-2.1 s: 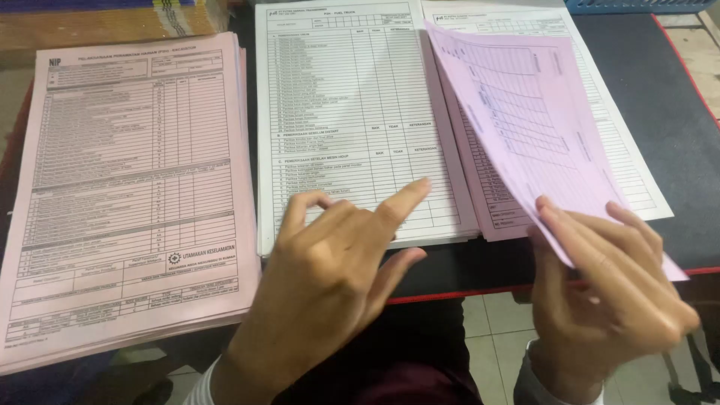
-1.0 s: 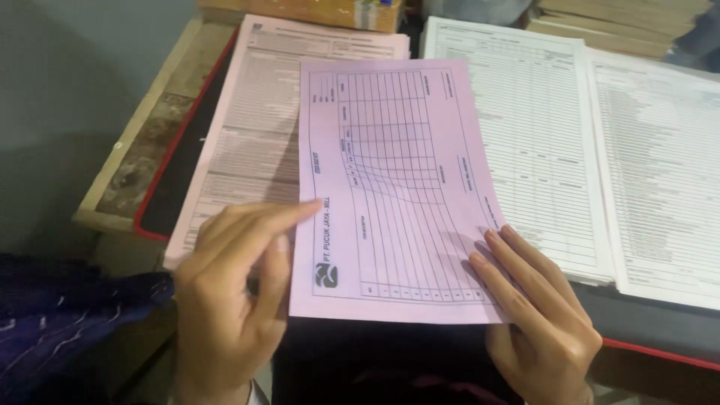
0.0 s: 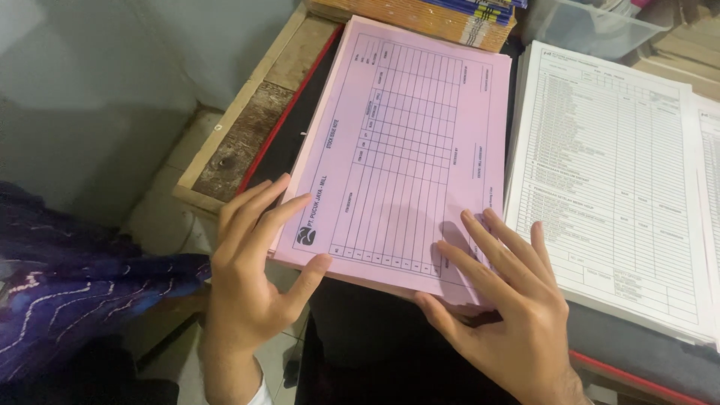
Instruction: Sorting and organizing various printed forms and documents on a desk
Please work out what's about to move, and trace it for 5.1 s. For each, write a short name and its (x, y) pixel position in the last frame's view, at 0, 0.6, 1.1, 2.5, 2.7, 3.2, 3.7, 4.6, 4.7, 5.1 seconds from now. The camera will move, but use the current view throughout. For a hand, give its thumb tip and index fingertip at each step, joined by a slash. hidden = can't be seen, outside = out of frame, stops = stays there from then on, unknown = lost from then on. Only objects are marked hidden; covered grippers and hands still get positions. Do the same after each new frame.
purple-pink stock issue form: (403, 160) (393, 151) (392, 150) (428, 157) stops
white checklist form: (711, 191) (711, 191) (711, 191) outside outside outside outside (688, 194) (660, 183) (647, 177)
left hand: (324, 251)/(307, 199) (308, 242)/(294, 192) (302, 241)/(291, 191) (638, 349)/(635, 283) (631, 338)/(614, 284) (610, 319)/(604, 283) (612, 318)/(611, 284) (628, 277)/(639, 291) (597, 271)/(618, 286) (573, 276)/(596, 267)
right hand: (419, 292)/(441, 245) (410, 284)/(423, 246) (408, 286)/(423, 245) outside outside outside outside (681, 314)/(681, 297) (705, 316)/(697, 306) (697, 322)/(715, 310)

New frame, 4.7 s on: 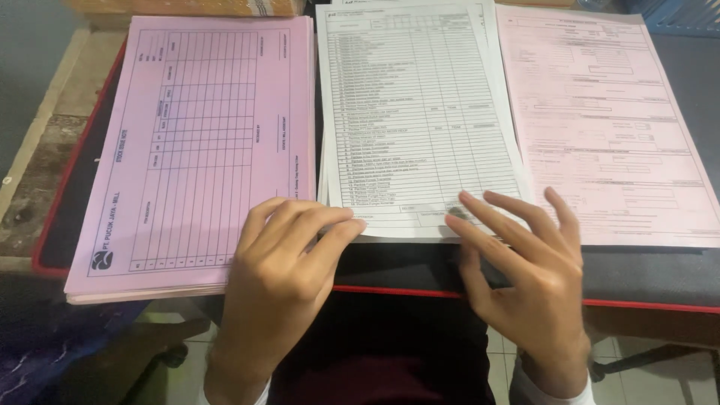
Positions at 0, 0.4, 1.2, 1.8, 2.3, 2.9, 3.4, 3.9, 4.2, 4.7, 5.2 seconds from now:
white checklist form: (414, 118) (421, 113) (344, 122) (344, 122) (344, 122) (344, 122) (344, 122) (344, 122) (344, 122) (330, 117) (333, 139)
pale pink sectioned form: (602, 124) (602, 124) (602, 124) (626, 146) (467, 155) (122, 193) (33, 171) (41, 138) (75, 144) (98, 146) (98, 146)
left hand: (342, 219)/(352, 228) (343, 228)/(347, 214) (361, 234)/(362, 225) (369, 245)/(360, 226) (362, 243)/(394, 250) outside outside outside outside outside (141, 290)/(110, 254)
right hand: (467, 231)/(446, 225) (476, 238)/(481, 222) (535, 260)/(548, 197) (653, 298)/(624, 216) (432, 280)/(411, 260) (255, 324)/(199, 304) (82, 317)/(16, 278) (43, 310)/(17, 258) (36, 314)/(28, 256) (235, 278)/(212, 221) (280, 243)/(230, 231)

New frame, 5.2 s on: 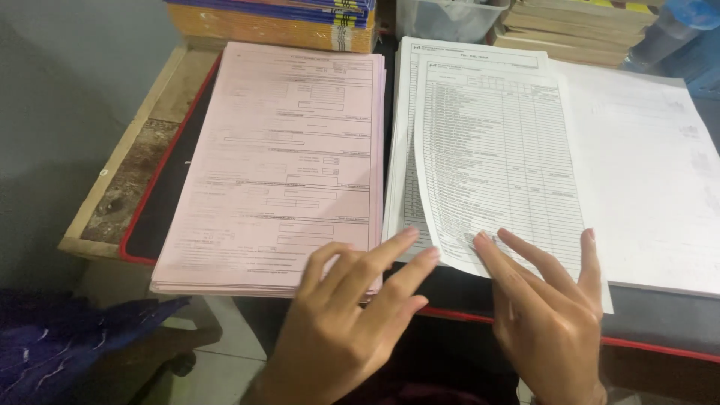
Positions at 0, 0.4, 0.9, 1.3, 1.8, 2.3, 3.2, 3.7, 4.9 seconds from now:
white checklist form: (501, 174) (490, 175) (434, 175) (451, 181) (519, 176) (519, 160) (528, 151) (528, 151) hidden
faintly printed white sheet: (647, 178) (647, 178) (647, 178) (647, 178) (647, 178) (647, 178) (661, 181) (609, 148) (512, 152)
left hand: (423, 286)/(432, 254) (456, 250)/(464, 251) (373, 256)/(390, 255) (396, 269)/(406, 267) (464, 277)/(477, 264) (469, 263)/(472, 239) (464, 259)/(448, 229) (468, 247)/(453, 226) (473, 270)/(462, 216)
right hand: (504, 260)/(472, 246) (541, 275)/(513, 261) (576, 275)/(549, 262) (577, 276)/(558, 267) (652, 286)/(645, 257) (644, 263)/(630, 247) (685, 296)/(670, 249) (701, 272)/(677, 222) (548, 288)/(571, 215)

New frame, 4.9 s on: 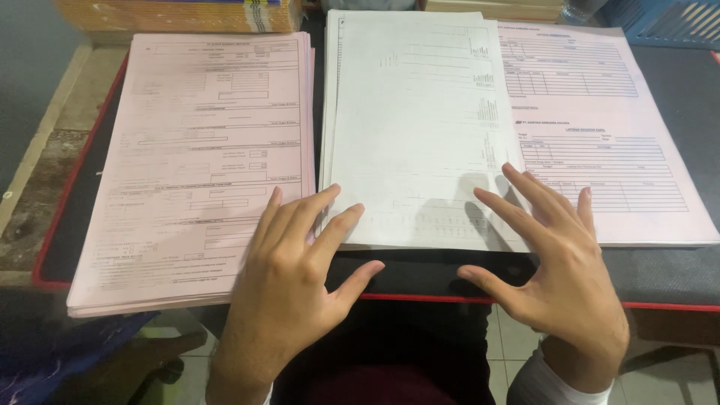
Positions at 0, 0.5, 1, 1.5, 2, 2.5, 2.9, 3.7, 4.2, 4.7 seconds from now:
faintly printed white sheet: (422, 133) (413, 126) (359, 138) stops
pink two-table report form: (596, 129) (596, 129) (596, 129) (588, 126) (512, 128) (271, 172) (63, 201) (78, 184) (105, 179) (131, 176)
left hand: (378, 265)/(357, 210) (358, 245)/(347, 226) (358, 244)/(349, 224) (357, 250)/(343, 229) (380, 263)/(381, 201) (123, 302)/(142, 304) outside outside outside outside
right hand: (460, 273)/(477, 195) (469, 246)/(476, 194) (542, 227)/(553, 173) (617, 224)/(611, 170) (533, 223)/(529, 219) (361, 273)/(329, 279) (73, 357)/(34, 363) outside outside (244, 272)/(242, 240)

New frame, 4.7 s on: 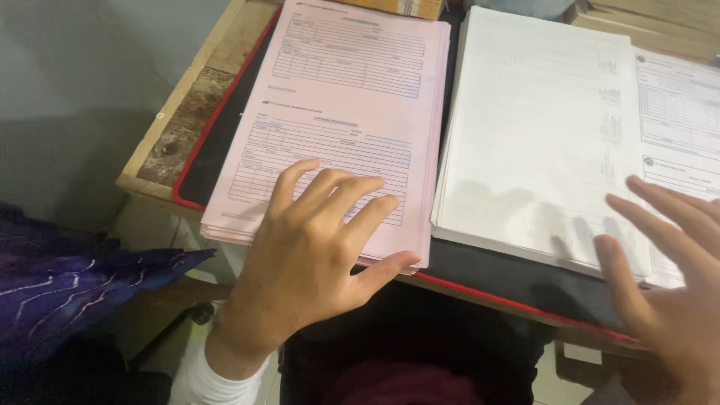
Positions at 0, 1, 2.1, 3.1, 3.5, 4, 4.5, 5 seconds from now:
white two-table form with round logos: (681, 152) outside outside outside outside outside (691, 126) (636, 132)
left hand: (421, 261)/(393, 203) (601, 99)/(591, 82) (578, 145)/(584, 98) (580, 142)/(583, 100) (582, 142)/(580, 103) (643, 62)/(610, 84) (580, 87)/(606, 55) (586, 112)/(568, 61)
right hand: (606, 229)/(612, 202) outside outside outside outside (676, 195)/(680, 182) (629, 256)/(667, 201) (667, 274)/(650, 218)

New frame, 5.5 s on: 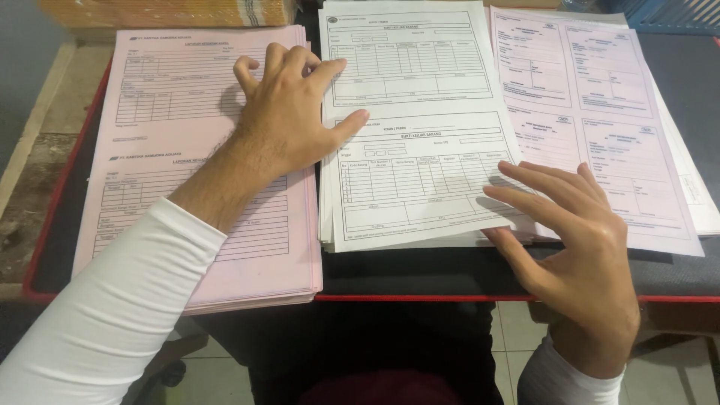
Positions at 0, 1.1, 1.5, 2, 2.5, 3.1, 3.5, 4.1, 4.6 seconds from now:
white two-table form with round logos: (419, 121) (386, 132) stops
pink four-panel form: (585, 124) (524, 130) (500, 132) (338, 154) (117, 189) (103, 196) (95, 186) stops
left hand: (365, 116)/(342, 70) (358, 114)/(342, 72) (362, 73)/(352, 48) (297, 81)/(288, 57) (85, 128)/(64, 81) (93, 119)/(74, 80) (79, 122)/(80, 75) (97, 121)/(69, 63) (100, 120)/(84, 72)

